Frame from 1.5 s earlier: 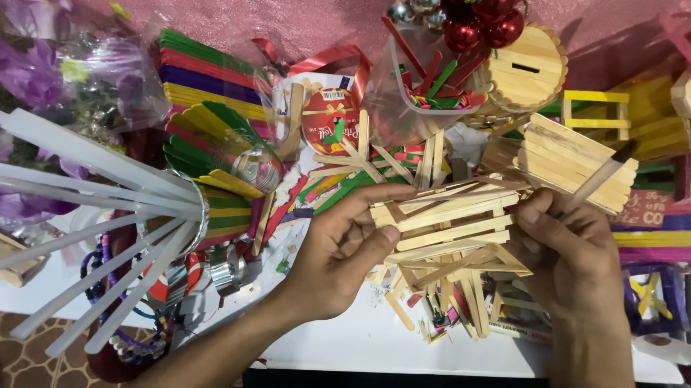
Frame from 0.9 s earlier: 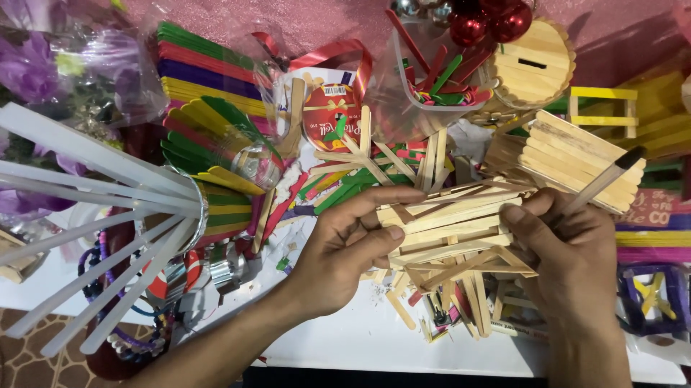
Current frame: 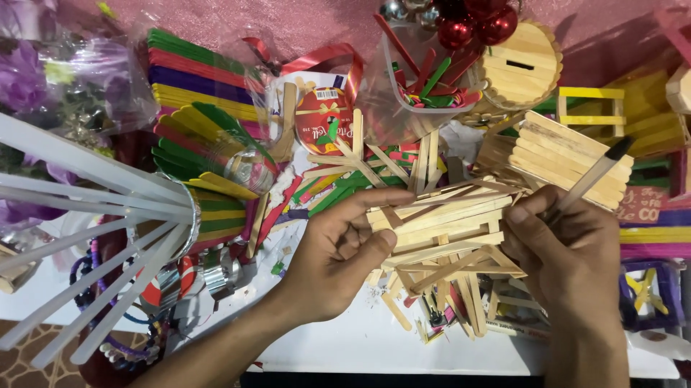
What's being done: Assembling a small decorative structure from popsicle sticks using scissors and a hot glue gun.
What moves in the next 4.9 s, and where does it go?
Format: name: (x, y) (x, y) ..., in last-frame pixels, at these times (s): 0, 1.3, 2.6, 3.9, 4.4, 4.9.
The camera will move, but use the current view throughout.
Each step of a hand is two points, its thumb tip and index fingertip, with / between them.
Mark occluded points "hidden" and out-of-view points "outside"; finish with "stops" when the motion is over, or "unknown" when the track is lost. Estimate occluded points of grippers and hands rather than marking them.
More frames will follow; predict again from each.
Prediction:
popsicle stick structure with crossed legs: (445, 233) (443, 233) (439, 246) (436, 244) (405, 194) (378, 169)
pen with black cap: (589, 178) (584, 181) (602, 237) (607, 239) (665, 185) (435, 260)
left hand: (395, 232)/(412, 200) (402, 238)/(413, 202) (399, 239)/(414, 214) (394, 237)/(402, 227) (365, 214)/(369, 177) (341, 192)/(340, 155)
right hand: (512, 211)/(513, 226) (507, 211)/(522, 224) (611, 224)/(568, 232) (608, 224)/(560, 234) (574, 197)/(560, 204) (449, 254)/(418, 233)

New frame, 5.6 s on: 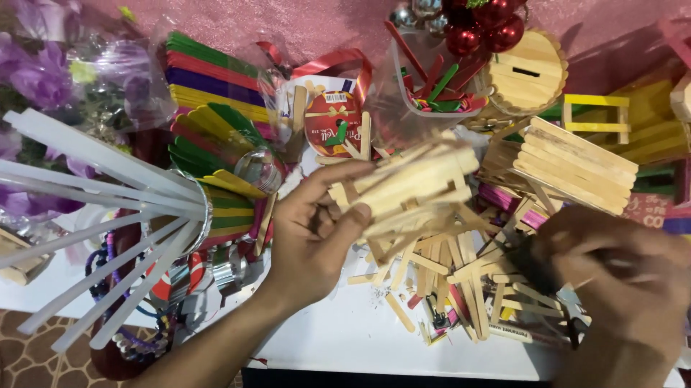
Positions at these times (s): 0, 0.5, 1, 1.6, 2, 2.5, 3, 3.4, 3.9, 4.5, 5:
popsicle stick structure with crossed legs: (408, 194) (437, 231) (440, 231) (437, 227) (437, 229) (444, 232) (448, 237) (448, 240) (451, 238) (447, 241) (449, 245)
pen with black cap: (621, 264) (653, 247) (620, 223) (618, 225) (601, 242) (602, 270) (601, 258) (595, 249) (603, 252) (600, 252) (595, 248)
plain wooden popsicle stick: hidden (561, 242) (471, 245) (459, 239) (459, 240) (453, 243) (450, 250) (447, 257) (449, 255) hidden hidden
left hand: (368, 209)/(371, 172) (393, 230)/(407, 199) (396, 232)/(409, 200) (395, 230)/(405, 198) (397, 233)/(412, 202) (394, 230)/(411, 199) (394, 232)/(415, 202) (391, 230)/(415, 203) (398, 236)/(415, 207) (396, 234)/(416, 209) (401, 239)/(420, 214)
right hand: (563, 260)/(557, 244) (597, 241)/(592, 231) (497, 235)/(518, 228) (495, 226)/(513, 224) (493, 231)/(520, 225) (494, 235)/(514, 227) (504, 239)/(534, 213) (496, 242)/(517, 220) (500, 235)/(522, 223) (495, 242)/(515, 227) (497, 253)/(523, 223)

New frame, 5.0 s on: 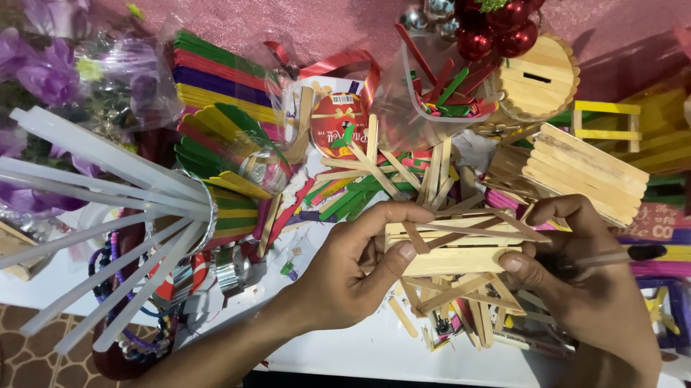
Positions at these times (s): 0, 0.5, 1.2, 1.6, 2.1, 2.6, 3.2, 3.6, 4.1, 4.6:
pen with black cap: (607, 259) (607, 248) (598, 249) (605, 253) (608, 254) (607, 253) (611, 241) (608, 237) (598, 232) (614, 231)
left hand: (411, 246)/(429, 221) (410, 250)/(427, 222) (420, 268)/(435, 224) (403, 268)/(435, 224) (405, 269)/(435, 221) (412, 259)/(434, 217) (413, 254)/(433, 216) stops
right hand: (505, 260)/(533, 231) (508, 251)/(519, 247) (512, 247)/(526, 266) (516, 243)/(531, 265) (516, 244)/(524, 259) (517, 246)/(525, 258) (518, 240)/(528, 261) (517, 235)/(565, 287) (518, 237)/(585, 287) (527, 235)/(522, 236)

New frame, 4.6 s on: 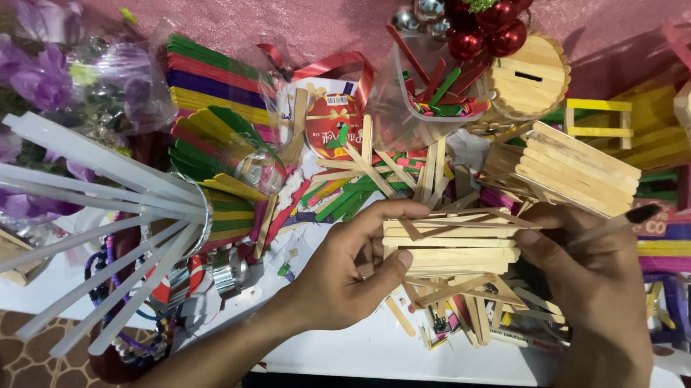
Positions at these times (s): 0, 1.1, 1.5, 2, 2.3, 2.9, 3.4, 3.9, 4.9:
pen with black cap: (607, 227) (605, 227) (608, 226) (579, 218) (587, 219) (591, 221) (590, 219) (592, 215) (585, 212)
left hand: (409, 253)/(426, 214) (405, 243)/(430, 217) (406, 242)/(429, 219) (401, 235)/(423, 212) (399, 234)/(422, 212) (379, 238)/(422, 214) (393, 238)/(423, 210) (392, 236)/(421, 209) (396, 247)/(424, 215)
right hand: (521, 233)/(516, 233) (522, 235)/(518, 242) (521, 229)/(517, 238) (508, 235)/(528, 266) (513, 233)/(519, 252) (516, 232)/(519, 249) (518, 229)/(520, 245) (511, 226)/(522, 257) (502, 230)/(518, 256)

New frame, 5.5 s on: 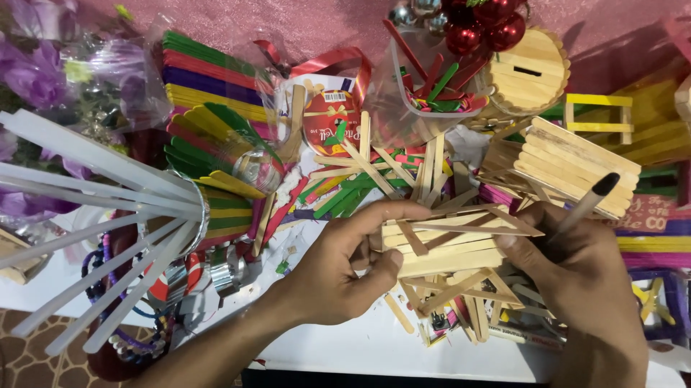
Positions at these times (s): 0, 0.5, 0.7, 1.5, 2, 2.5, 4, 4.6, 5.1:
popsicle stick structure with crossed legs: (451, 250) (450, 248) (449, 248) (447, 250) (451, 263) (452, 271) stops
pen with black cap: (583, 208) (582, 213) (579, 211) (577, 213) (581, 225) (580, 237) (581, 250) (588, 264) (587, 253)
left hand: (398, 252)/(427, 215) (399, 245)/(425, 211) (399, 244)/(425, 212) (400, 237)/(424, 211) (407, 241)/(426, 218) (409, 248)/(429, 228) (407, 260)/(430, 223) (407, 259)/(426, 222) (408, 255)/(433, 227)
right hand: (500, 235)/(532, 269) (502, 232)/(549, 280) (502, 230)/(556, 280) (502, 231)/(530, 268) (505, 252)/(514, 249) (505, 257)/(512, 265) (510, 252)/(514, 263) (512, 257)/(515, 249) (511, 256)/(520, 268)

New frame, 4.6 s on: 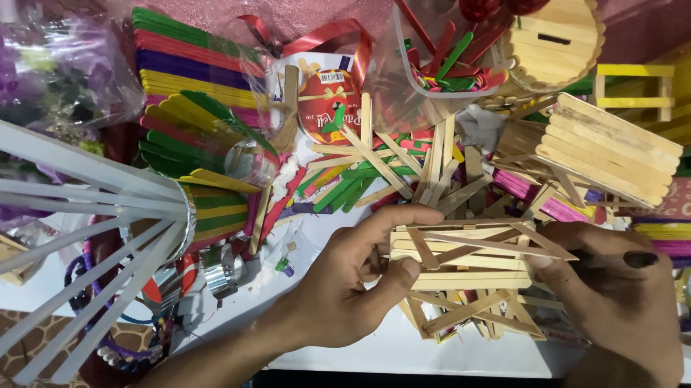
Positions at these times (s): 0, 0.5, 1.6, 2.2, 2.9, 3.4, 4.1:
popsicle stick structure with crossed legs: (464, 267) (466, 273) (459, 261) (462, 259) (463, 258) (464, 261) (458, 254)
pen with black cap: (620, 261) (621, 250) (601, 234) (622, 221) (624, 218) (638, 220) (598, 227)
left hand: (416, 263)/(437, 220) (417, 259)/(445, 226) (405, 245)/(432, 220) (411, 246)/(438, 219) (408, 243)/(435, 215) (411, 250)/(435, 218) (412, 243)/(430, 214)
right hand: (532, 252)/(534, 242) (531, 252)/(540, 265) (518, 252)/(529, 263) (530, 253)/(528, 251) (524, 238)/(526, 241) (542, 235)/(533, 240) (527, 255)/(544, 265)

